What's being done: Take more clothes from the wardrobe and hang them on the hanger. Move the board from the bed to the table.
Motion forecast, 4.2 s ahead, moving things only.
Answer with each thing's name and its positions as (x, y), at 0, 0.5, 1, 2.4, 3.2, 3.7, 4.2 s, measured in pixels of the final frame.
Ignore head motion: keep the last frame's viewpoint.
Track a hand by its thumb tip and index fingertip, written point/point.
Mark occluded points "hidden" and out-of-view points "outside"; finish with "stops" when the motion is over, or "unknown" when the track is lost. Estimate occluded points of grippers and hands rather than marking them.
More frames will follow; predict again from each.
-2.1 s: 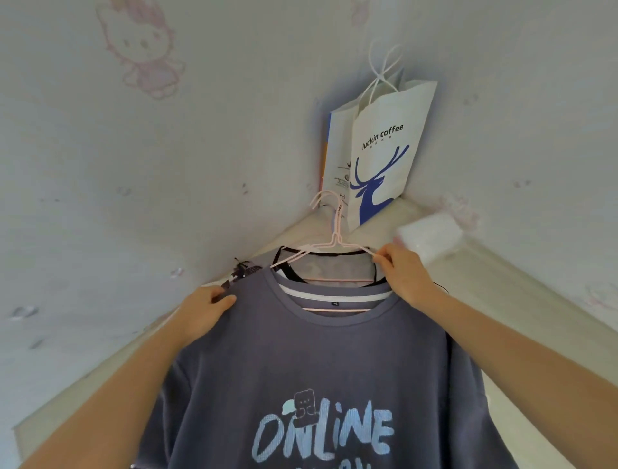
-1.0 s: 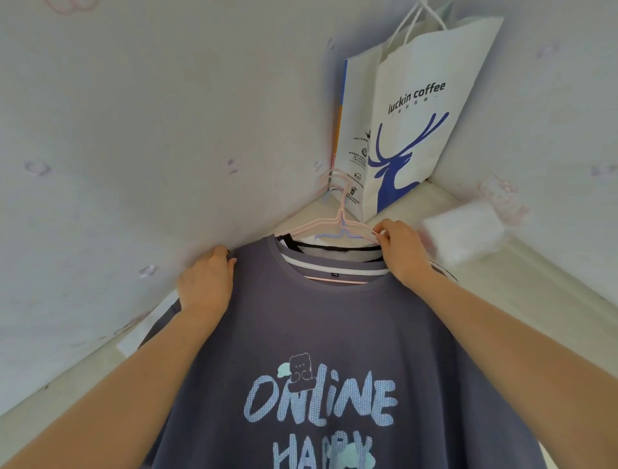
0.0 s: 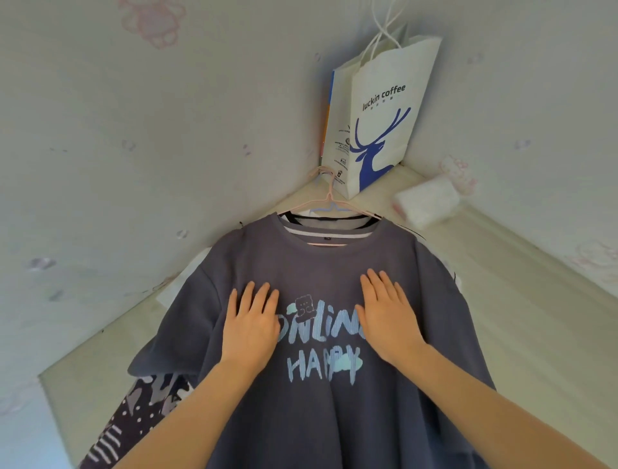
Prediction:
left hand: (273, 322)/(269, 296) (252, 455)/(255, 418) outside unknown
right hand: (358, 303)/(365, 273) outside/(372, 436) outside unknown

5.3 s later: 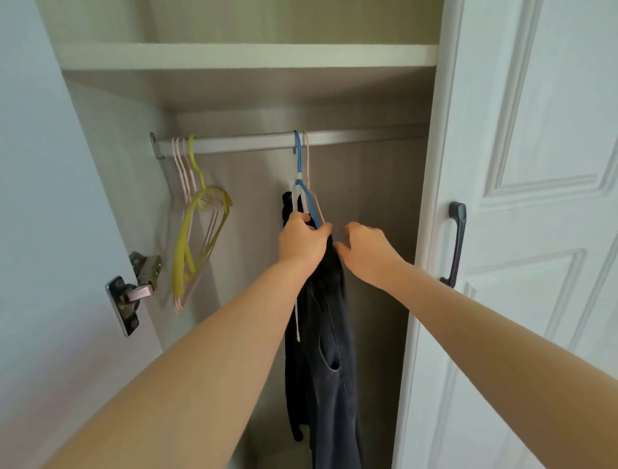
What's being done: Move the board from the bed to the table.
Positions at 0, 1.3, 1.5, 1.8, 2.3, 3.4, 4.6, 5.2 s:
black pants on blue and pink hangers: (323, 348) (321, 308) (318, 320) (329, 355) outside hidden hidden hidden
left hand: (329, 222)/(311, 215) (290, 177)/(300, 182) (302, 197)/(313, 202) (306, 238)/(314, 228) (307, 313)/(317, 302) unknown
right hand: (334, 242)/(343, 238) (332, 203)/(321, 194) (331, 214)/(322, 204) (349, 248)/(341, 243) (404, 366)/(378, 356) unknown

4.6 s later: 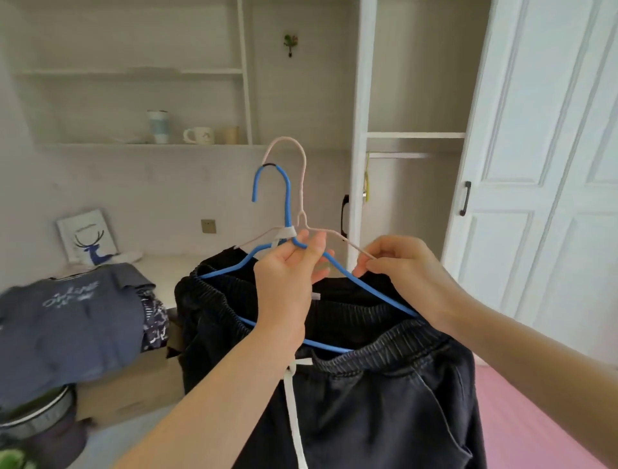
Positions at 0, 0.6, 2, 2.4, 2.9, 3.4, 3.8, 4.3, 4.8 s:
black pants on blue and pink hangers: (348, 401) (165, 400) (107, 314) (79, 275) (47, 244) (67, 268) (83, 303) (93, 327) (89, 323)
left hand: (321, 237)/(323, 234) (135, 262)/(145, 260) (13, 256)/(11, 259) outside outside (8, 217)/(4, 220) (27, 251)/(22, 256) (39, 275)/(34, 278) (36, 271)/(31, 275)
right hand: (365, 265)/(355, 272) (154, 292)/(163, 287) (101, 230)/(106, 234) (80, 197)/(86, 203) (58, 174)/(64, 179) (72, 206)/(76, 208) (80, 239)/(85, 241) (98, 260)/(106, 265) (100, 253)/(102, 256)

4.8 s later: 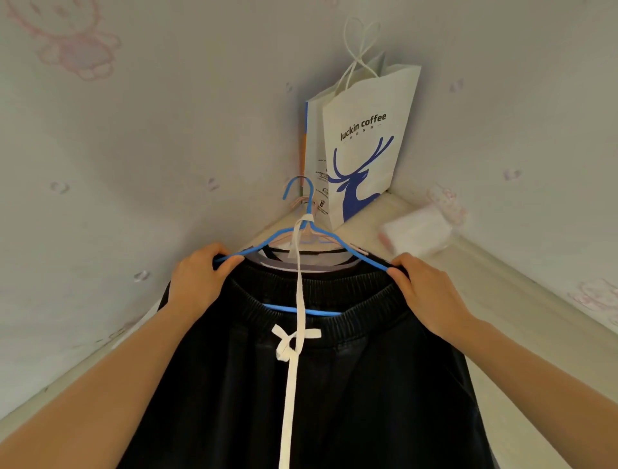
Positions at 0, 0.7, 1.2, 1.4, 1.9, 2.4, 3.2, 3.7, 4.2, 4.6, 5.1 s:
black pants on blue and pink hangers: (309, 387) (311, 369) (312, 367) (311, 373) (288, 404) (288, 404) (288, 404) (288, 404) (288, 404) (288, 404) hidden
left hand: (239, 255)/(229, 263) (255, 269)/(246, 245) (268, 269)/(258, 246) (267, 269)/(257, 247) (275, 307)/(265, 277) outside/(267, 431) outside unknown
right hand: (389, 266)/(389, 270) (373, 251)/(378, 253) (372, 252)/(380, 250) (373, 254)/(377, 245) (373, 303)/(379, 274) outside/(383, 445) outside unknown

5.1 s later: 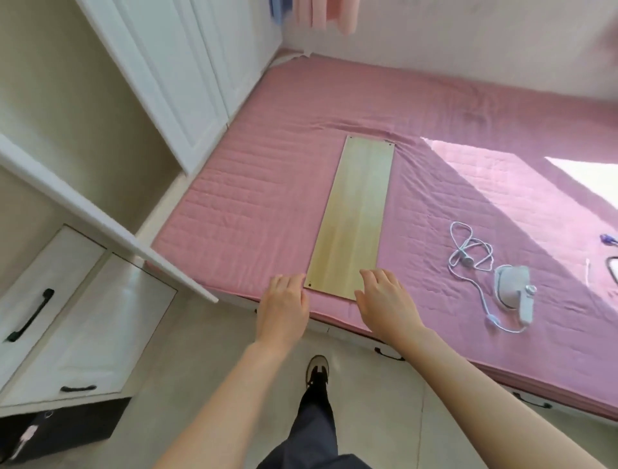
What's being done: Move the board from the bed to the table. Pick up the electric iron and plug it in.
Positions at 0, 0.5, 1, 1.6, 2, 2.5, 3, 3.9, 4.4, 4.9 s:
long wooden board: (352, 213) (352, 213) (352, 213) (354, 215) (344, 246) (339, 253) (337, 261) (329, 268) (351, 269) (359, 270)
left hand: (302, 289)/(302, 274) (325, 227)/(326, 222) (323, 247)/(319, 239) (323, 253)/(311, 242) (307, 288)/(296, 276) (318, 249)/(307, 247) (314, 253)/(306, 249) (309, 258)/(304, 256) (345, 269)/(342, 258) (359, 279)/(356, 267)
right hand: (362, 288)/(364, 270) (376, 236)/(378, 234) (375, 251)/(379, 251) (365, 246)/(373, 251) (360, 283)/(362, 289) (373, 250)/(371, 252) (363, 254)/(367, 257) (352, 253)/(343, 245) (361, 247)/(345, 246) (377, 240)/(363, 250)

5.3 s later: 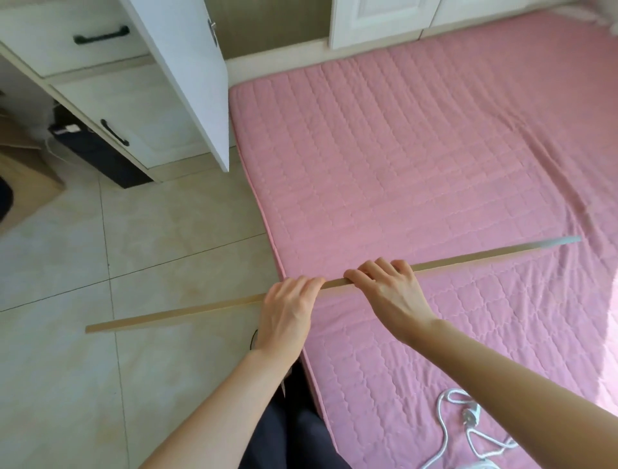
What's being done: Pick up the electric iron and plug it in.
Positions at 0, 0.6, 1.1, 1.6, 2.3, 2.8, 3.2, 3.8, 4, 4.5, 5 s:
long wooden board: (333, 285) (208, 288) outside outside outside outside outside outside outside outside outside
left hand: (302, 297)/(320, 281) (153, 302)/(171, 270) outside outside outside outside outside outside outside outside outside
right hand: (380, 287)/(352, 276) (259, 278)/(223, 265) outside outside outside outside outside outside outside outside outside

